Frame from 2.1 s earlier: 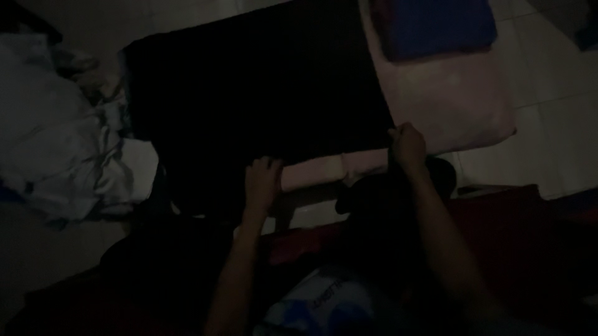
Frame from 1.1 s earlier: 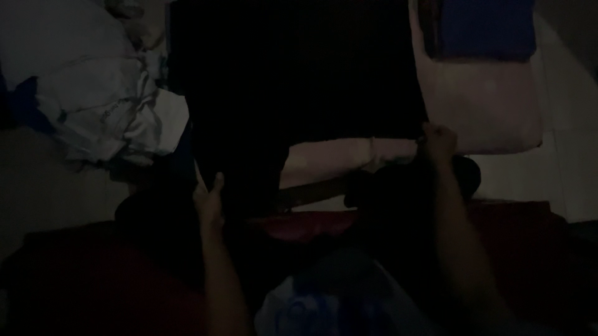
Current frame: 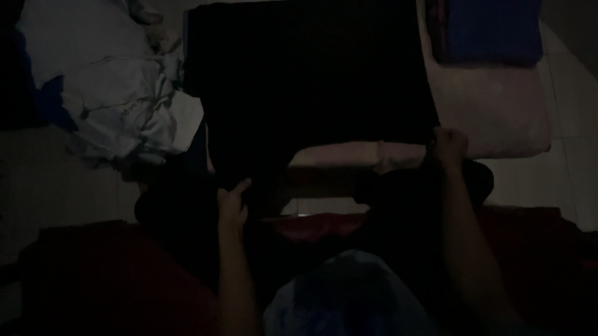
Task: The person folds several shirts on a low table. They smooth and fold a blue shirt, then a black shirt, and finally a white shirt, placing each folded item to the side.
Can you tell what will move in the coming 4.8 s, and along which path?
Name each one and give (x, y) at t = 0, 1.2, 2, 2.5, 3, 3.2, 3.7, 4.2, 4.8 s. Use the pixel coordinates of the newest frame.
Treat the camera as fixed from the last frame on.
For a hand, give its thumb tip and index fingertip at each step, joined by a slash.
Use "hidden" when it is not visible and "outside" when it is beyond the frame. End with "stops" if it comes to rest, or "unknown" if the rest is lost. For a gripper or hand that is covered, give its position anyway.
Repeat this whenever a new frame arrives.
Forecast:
black shirt: (310, 77) (312, 85) (318, 78) (320, 72) (312, 65) (316, 61) (311, 61) (286, 69) (287, 70)
left hand: (250, 180)/(233, 176) (214, 184)/(204, 193) (224, 152)/(210, 143) (226, 64)/(209, 59) (264, 100)/(254, 83) (247, 105)/(235, 91) (226, 143)/(216, 136) (218, 140)/(217, 133) (211, 134)/(209, 130)
right hand: (437, 129)/(438, 142) (440, 133)/(442, 132) (443, 129)/(438, 120) (438, 89)/(440, 85) (424, 86)/(433, 76) (421, 81)/(432, 71) (302, 64)/(305, 50) (244, 44)/(246, 34) (249, 51)/(264, 39)

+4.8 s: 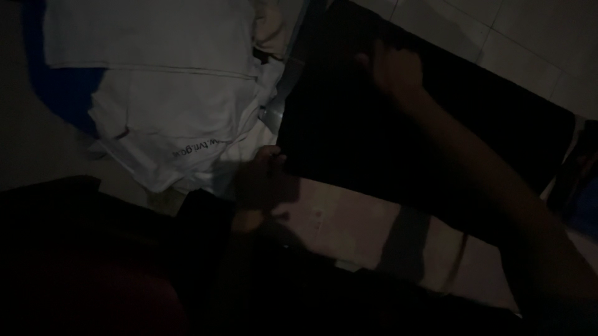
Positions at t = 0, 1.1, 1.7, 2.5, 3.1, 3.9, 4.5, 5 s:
black shirt: (416, 129) (421, 129) (429, 130) (398, 129) (441, 134) (441, 129) (438, 129) (437, 153)
left hand: (280, 158)/(278, 149) (289, 154)/(277, 145) (288, 151)/(276, 143) (436, 234)/(455, 224) (405, 214)/(409, 204) (304, 165)/(274, 155) (279, 147)/(267, 141) (259, 185)/(248, 178)
right hand: (361, 56)/(384, 48) (402, 109)/(421, 107) (428, 169)/(443, 169) (536, 210)/(539, 205) (539, 254)/(536, 259) (547, 242)/(527, 242) (538, 248)/(523, 244) (534, 276)/(524, 282)

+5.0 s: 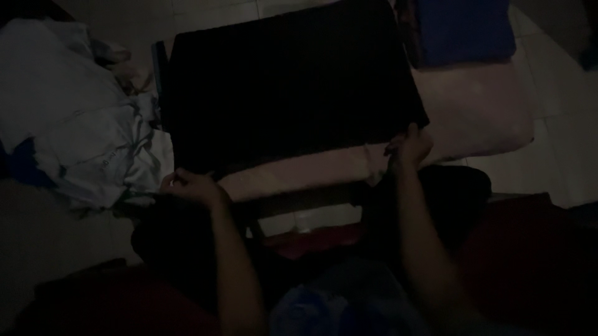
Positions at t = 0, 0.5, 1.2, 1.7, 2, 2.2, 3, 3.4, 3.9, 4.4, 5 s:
black shirt: (292, 89) (297, 100) (300, 105) (300, 103) (300, 102) (299, 106) (299, 110) (310, 111) (310, 111) (310, 111) (321, 130)
left hand: (179, 171)/(172, 172) (189, 197)/(184, 197) (228, 185)/(235, 185) (229, 195)/(225, 206) (226, 202)/(229, 202) (225, 203)/(228, 205) (227, 199)/(220, 208) (274, 190)/(268, 186) (298, 126)/(294, 107) (305, 84)/(305, 63) (270, 60)/(275, 42)
right hand: (411, 125)/(406, 133) (413, 161)/(411, 163) (406, 158)/(400, 159) (406, 165)/(396, 164) (409, 168)/(405, 166) (409, 167)/(408, 167) (394, 168)/(387, 172) (357, 166)/(353, 168) (370, 110)/(370, 103) (375, 76)/(372, 56) (378, 56)/(383, 47)

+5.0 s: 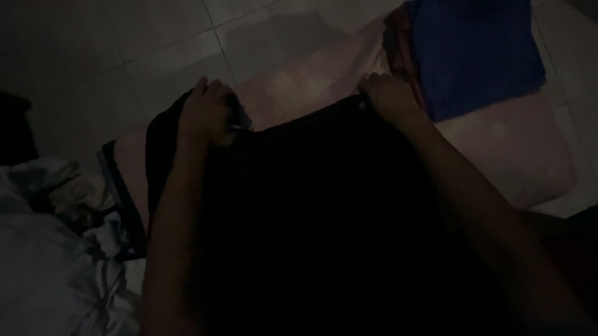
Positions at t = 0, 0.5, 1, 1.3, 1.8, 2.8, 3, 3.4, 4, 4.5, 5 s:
black shirt: (308, 219) (308, 219) (314, 222) (315, 222) (314, 223) (289, 210) (294, 221) stops
left hand: (228, 133)/(229, 110) (205, 106)/(203, 102) (204, 101)/(205, 91) (210, 109)/(211, 89) (218, 104)/(198, 87) (246, 267)/(242, 256) (238, 275)/(236, 263) (224, 272)/(215, 267) (192, 285)/(192, 287) (193, 292)/(194, 289) (211, 289)/(205, 283)
right hand: (360, 100)/(364, 88) (369, 95)/(373, 88) (371, 97)/(376, 90) (372, 96)/(375, 91) (370, 96)/(374, 88) (405, 154)/(404, 153) (408, 143)/(409, 142) (373, 184)/(373, 163) (267, 226)/(250, 205) (259, 279)/(259, 281) (199, 223)/(194, 213)

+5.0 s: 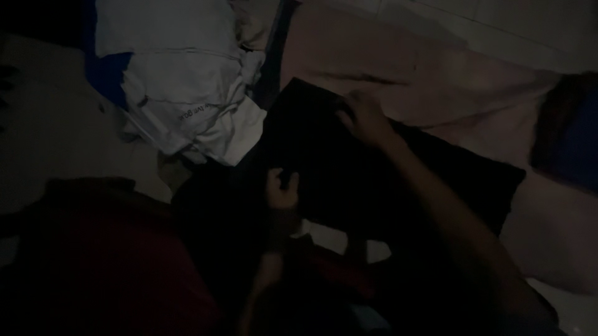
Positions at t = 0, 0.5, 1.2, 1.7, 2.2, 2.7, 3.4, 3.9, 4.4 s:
black shirt: (374, 182) (372, 183) (401, 188) (401, 188) (401, 188) (401, 188) (401, 188) (422, 177) (422, 154)
pink table cloth: (444, 119) (444, 119) (444, 119) (444, 119) (444, 119) (451, 133) (579, 222) stops
left hand: (297, 172)/(286, 166) (298, 190)/(288, 189) (312, 165)/(309, 142) (337, 133)/(336, 102) (397, 83)/(390, 54) (384, 14)/(382, 16) (379, 111)/(363, 107) (344, 94)/(336, 89) (355, 44)/(339, 42)
right hand: (338, 113)/(337, 104) (297, 90)/(308, 87) (375, 122)/(381, 113) (458, 156)/(464, 147) (482, 102)/(487, 84) (486, 81)/(493, 75) (479, 146)/(483, 142) (515, 148)/(515, 144) (532, 114)/(535, 116)

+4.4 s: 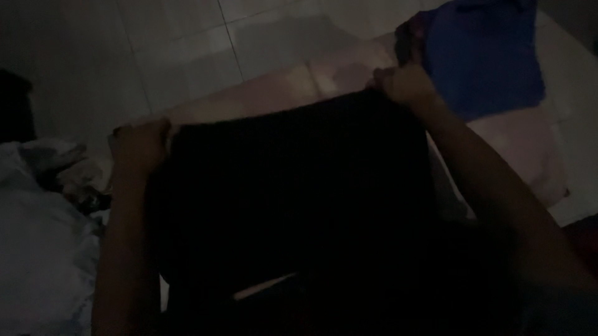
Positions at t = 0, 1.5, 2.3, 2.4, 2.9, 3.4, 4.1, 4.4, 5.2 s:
black shirt: (294, 191) (277, 178) (278, 195) (275, 199) (277, 195) (270, 191) (264, 188) (275, 183) (222, 190)
left hand: (175, 131)/(162, 137) (271, 250)/(273, 236) (371, 166)/(364, 159) (387, 149)/(379, 141) (394, 103)/(388, 89) (364, 96)/(362, 72) (331, 116)/(321, 103) (362, 129)/(345, 112) (167, 160)/(159, 146)
right hand: (380, 76)/(386, 75) (413, 192)/(427, 187) (406, 205)/(411, 198) (405, 207)/(409, 199) (406, 199)/(412, 189) (374, 218)/(380, 204) (355, 226)/(362, 217) (375, 222)/(390, 205) (200, 280)/(200, 272)

